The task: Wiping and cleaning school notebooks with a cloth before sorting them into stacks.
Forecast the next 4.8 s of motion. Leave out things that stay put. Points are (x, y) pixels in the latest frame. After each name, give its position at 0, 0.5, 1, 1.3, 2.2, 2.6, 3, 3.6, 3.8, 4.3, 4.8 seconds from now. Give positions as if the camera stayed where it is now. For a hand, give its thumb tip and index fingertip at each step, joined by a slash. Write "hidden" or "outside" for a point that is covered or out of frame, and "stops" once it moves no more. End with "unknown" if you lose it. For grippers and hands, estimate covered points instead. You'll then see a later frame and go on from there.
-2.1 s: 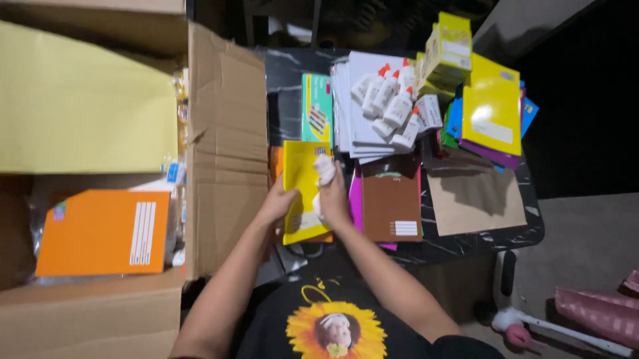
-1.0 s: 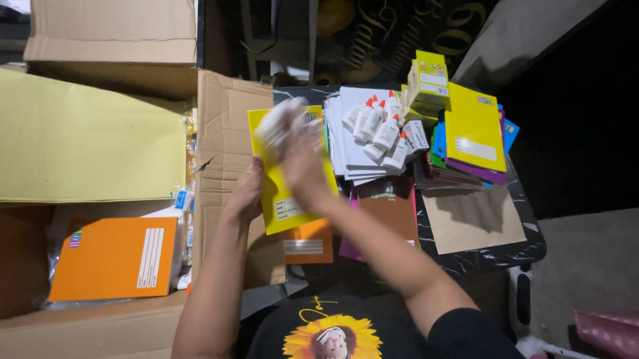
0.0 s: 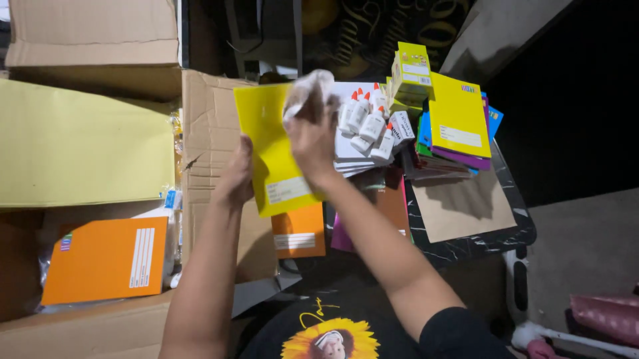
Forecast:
white cloth: (310, 95) (288, 96) (310, 117) (295, 134) (309, 120) (295, 122) (323, 162) (304, 115) (261, 146) (292, 137) (284, 133)
yellow notebook: (280, 150) (288, 143) (285, 151) (287, 152) (288, 145) (280, 140) (268, 137) (280, 162) (285, 158) (290, 156) (290, 164)
left hand: (243, 136)/(271, 130) (238, 125)/(278, 117) (259, 135)/(287, 133) (254, 136)/(283, 132) (254, 137)/(291, 132) (256, 136)/(288, 129) (229, 138)/(255, 122) (260, 158)/(290, 153) (264, 157)/(292, 152) (247, 166)/(271, 160) (270, 159)/(289, 153)
right hand: (293, 119)/(303, 92) (283, 157)/(276, 121) (304, 137)/(304, 122) (317, 115)/(294, 115) (286, 144)/(304, 105) (292, 135)/(305, 101) (324, 135)/(316, 135) (304, 141)/(297, 127) (270, 181)/(268, 156) (287, 130)/(293, 124) (288, 147)/(297, 118)

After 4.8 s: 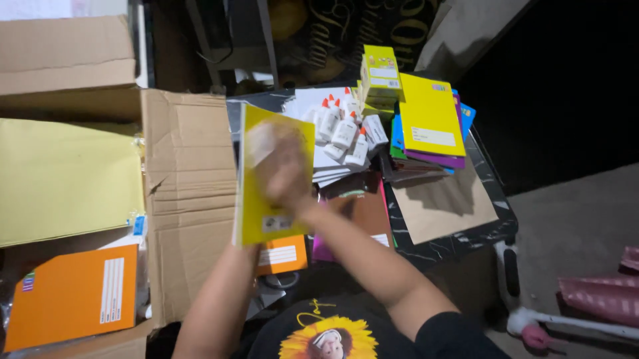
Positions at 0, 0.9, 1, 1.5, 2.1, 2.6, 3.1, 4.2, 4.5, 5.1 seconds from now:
white cloth: (264, 148) (411, 206) (426, 211) (517, 126) (451, 155) (302, 221) (316, 201) (260, 194) (258, 201) (250, 166)
yellow notebook: (275, 176) (401, 182) (415, 175) (469, 127) (433, 125) stops
orange notebook: (281, 254) (281, 254) (281, 254) (281, 254) (281, 254) (283, 234) (268, 231) (231, 225) (246, 215) (251, 212)
left hand: (253, 174)/(272, 165) (404, 161)/(391, 136) (427, 163)/(413, 138) (461, 169)/(461, 148) (300, 203)/(291, 188) (269, 229)/(250, 222) (271, 224)/(267, 204) (224, 189)/(265, 176) (235, 190)/(261, 181) (229, 186)/(253, 194)
right hand: (269, 161)/(275, 132) (417, 189)/(391, 174) (436, 194)/(419, 179) (504, 133)/(499, 122) (454, 159)/(461, 142) (305, 211)/(302, 196) (321, 188)/(312, 179) (263, 206)/(260, 173) (256, 239)/(241, 203) (253, 184)/(249, 143)

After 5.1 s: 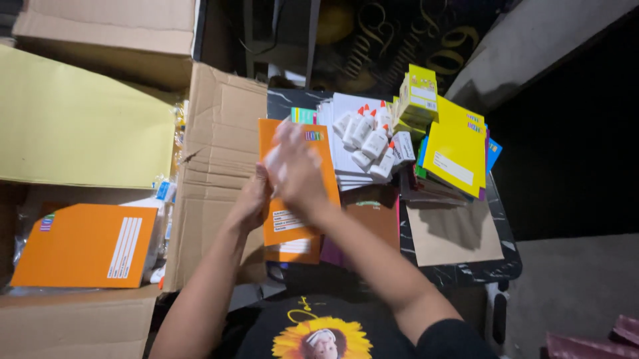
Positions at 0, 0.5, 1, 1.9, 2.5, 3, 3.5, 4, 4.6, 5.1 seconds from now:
white cloth: (283, 150) (283, 141) (314, 147) (352, 168) (308, 145) (302, 130) (295, 136) (298, 157) (297, 201) (361, 139)
orange notebook: (298, 182) (288, 159) (282, 145) (281, 130) (290, 173) (290, 175) (287, 171) (276, 167) (287, 177) (341, 212)
left hand: (256, 165)/(275, 178) (250, 153)/(279, 157) (248, 147)/(276, 139) (241, 147)/(268, 133) (275, 172)/(279, 158) (250, 187)/(262, 167) (239, 190)/(247, 167) (246, 221)/(255, 195) (295, 188)/(300, 161) (339, 198)/(334, 170)
right hand: (281, 167)/(286, 129) (277, 166)/(288, 128) (313, 157)/(316, 136) (358, 146)/(345, 134) (288, 166)/(285, 151) (292, 147)/(289, 129) (289, 149)/(295, 122) (290, 178)/(287, 163) (295, 221)/(292, 200) (373, 144)/(362, 137)

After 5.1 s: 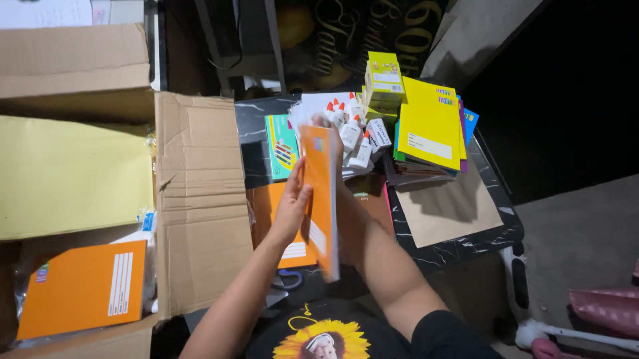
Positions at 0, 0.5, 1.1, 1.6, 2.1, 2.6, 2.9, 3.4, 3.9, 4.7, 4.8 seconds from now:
white cloth: (321, 124) (293, 203) (490, 186) (496, 152) (301, 205) (282, 221) (279, 176) (243, 187) (275, 151) (301, 198) (322, 186)
orange notebook: (319, 199) (262, 175) (448, 131) (454, 123) (432, 122) stops
orange notebook: (275, 221) (275, 221) (275, 221) (275, 221) (280, 240) (266, 237) (252, 218) (243, 202) (201, 193) (214, 187) (238, 177)
left hand: (310, 185)/(302, 159) (285, 178)/(285, 162) (413, 144)/(418, 116) (429, 164)/(438, 144) (265, 232)/(247, 223) (279, 222)/(270, 208) (255, 204)/(259, 193) (230, 183)/(252, 175) (226, 170)/(236, 150) (244, 182)/(266, 166) (236, 180)/(262, 167)
right hand: (334, 126)/(323, 121) (295, 203)/(293, 185) (483, 177)/(484, 166) (493, 153)/(500, 149) (300, 211)/(298, 195) (281, 232)/(277, 212) (280, 195)/(275, 177) (254, 207)/(239, 183) (275, 179)/(264, 162) (307, 180)/(300, 168) (327, 171)/(323, 169)

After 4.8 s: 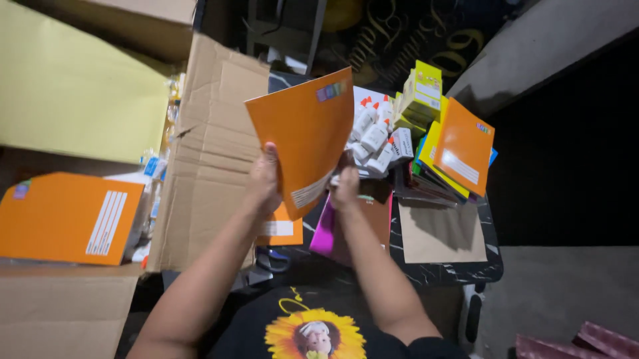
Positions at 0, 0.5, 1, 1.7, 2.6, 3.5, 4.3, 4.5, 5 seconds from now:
white cloth: (336, 179) (272, 177) (264, 150) (314, 134) (335, 199) (474, 219) (505, 182) (502, 185) (502, 188)
orange notebook: (304, 138) (292, 143) (288, 160) (282, 152) (342, 174) (489, 163) (496, 152) (492, 151) (485, 153)
left hand: (266, 146)/(292, 141) (297, 159)/(300, 156) (283, 181)/(277, 169) (285, 186)/(284, 171) (337, 179)/(334, 146) (426, 174)/(423, 155) (466, 180)/(467, 158) (464, 179)/(463, 157) (462, 183)/(458, 159)
right hand: (347, 165)/(343, 163) (279, 198)/(271, 185) (262, 181)/(251, 155) (297, 157)/(303, 134) (345, 181)/(337, 166) (466, 206)/(489, 198) (497, 177)/(508, 171) (495, 179)/(505, 173) (497, 183)/(499, 180)

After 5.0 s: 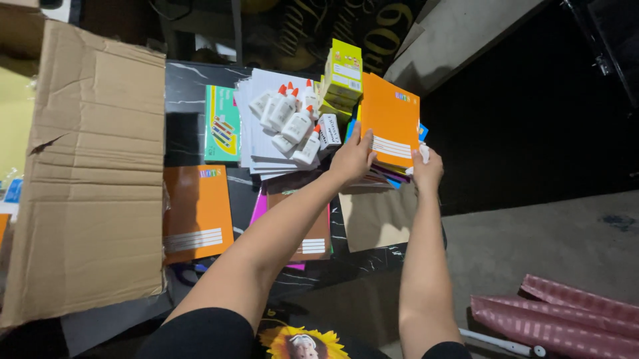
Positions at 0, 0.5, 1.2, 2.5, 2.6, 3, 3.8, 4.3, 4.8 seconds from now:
white cloth: (421, 156) (282, 163) (163, 209) (204, 148) (203, 152) (192, 147) (204, 154) (153, 164) (192, 186)
orange notebook: (389, 122) (372, 131) stops
orange notebook: (198, 212) (182, 215) (180, 196) (168, 171) (163, 177) (162, 178) (175, 184) (172, 171) (138, 150)
left hand: (375, 155)/(370, 130) (185, 193)/(168, 174) (171, 194)/(179, 185) (151, 158)/(178, 154) (146, 160)/(174, 151) (134, 165)/(169, 158) (142, 173)/(172, 168) (132, 167)/(175, 162) (105, 166)/(150, 142)
right hand: (416, 150)/(419, 147) (284, 162)/(286, 155) (166, 227)/(162, 202) (204, 163)/(208, 139) (201, 164)/(209, 138) (190, 161)/(198, 132) (193, 171)/(208, 141) (152, 200)/(154, 176) (187, 194)/(204, 166)

